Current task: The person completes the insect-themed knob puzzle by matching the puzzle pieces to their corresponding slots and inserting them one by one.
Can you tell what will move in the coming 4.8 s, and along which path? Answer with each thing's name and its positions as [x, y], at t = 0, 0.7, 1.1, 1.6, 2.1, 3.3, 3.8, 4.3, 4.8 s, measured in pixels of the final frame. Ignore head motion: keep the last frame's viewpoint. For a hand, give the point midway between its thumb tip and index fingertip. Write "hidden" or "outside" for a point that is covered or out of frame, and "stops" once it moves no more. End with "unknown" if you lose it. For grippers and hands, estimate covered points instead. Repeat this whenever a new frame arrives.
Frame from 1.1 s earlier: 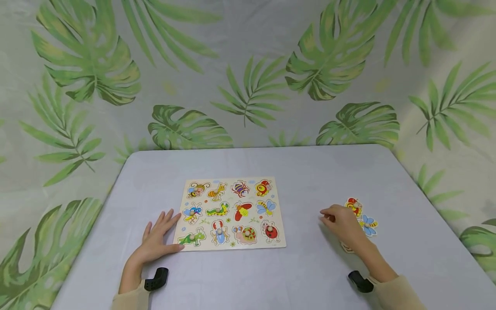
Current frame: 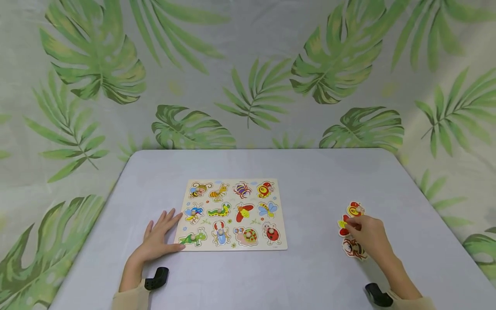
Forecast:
red-winged yellow insect puzzle piece: [346, 226] [345, 226] [345, 226] [343, 224] [338, 221] [315, 214] [303, 214] [290, 214] [275, 214]
right hand: [349, 226] [349, 228] [347, 228] [346, 227] [341, 220] [319, 213] [307, 211] [293, 213] [279, 212]

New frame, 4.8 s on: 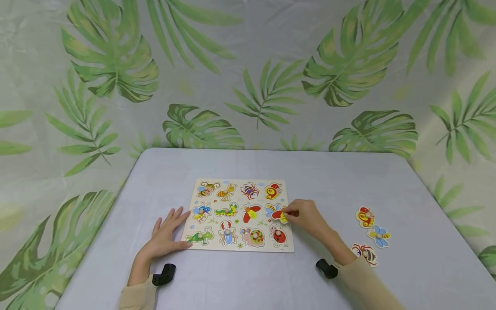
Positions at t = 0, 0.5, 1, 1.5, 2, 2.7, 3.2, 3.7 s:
red-winged yellow insect puzzle piece: [282, 216] [273, 215] [267, 215] [261, 215] [256, 215] [253, 214] stops
right hand: [286, 214] [276, 212] [270, 213] [264, 213] [258, 212] [253, 210] stops

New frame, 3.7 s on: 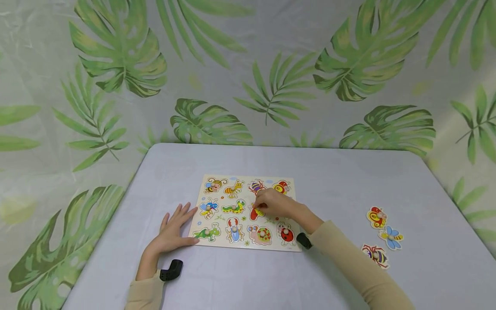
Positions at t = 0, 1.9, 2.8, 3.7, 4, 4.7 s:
right hand: [258, 208] [292, 208] [327, 214] [361, 234] [370, 243] [377, 253]

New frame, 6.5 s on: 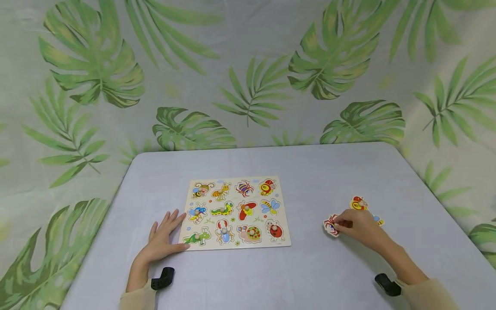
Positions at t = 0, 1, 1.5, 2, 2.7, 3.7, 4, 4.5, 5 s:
striped spider puzzle piece: [334, 226] [305, 207] [295, 201] [286, 196] [269, 191] [250, 190] [247, 189] stops
right hand: [337, 226] [306, 207] [297, 200] [288, 195] [272, 190] [254, 188] [251, 189] [248, 188] [247, 188]

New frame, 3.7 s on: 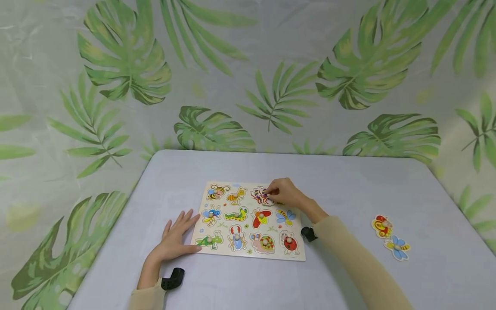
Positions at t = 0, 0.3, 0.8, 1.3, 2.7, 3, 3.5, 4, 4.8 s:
right hand: [270, 195] [267, 195] [264, 194] [262, 194] [287, 193] [299, 195] [316, 198] [338, 202] [376, 212]

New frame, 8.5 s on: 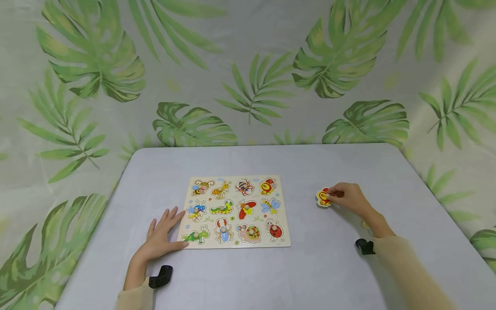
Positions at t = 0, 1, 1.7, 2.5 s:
red and yellow butterfly puzzle piece: [325, 197] [304, 195] [295, 191] [283, 188]
right hand: [330, 196] [309, 193] [299, 190] [287, 186]

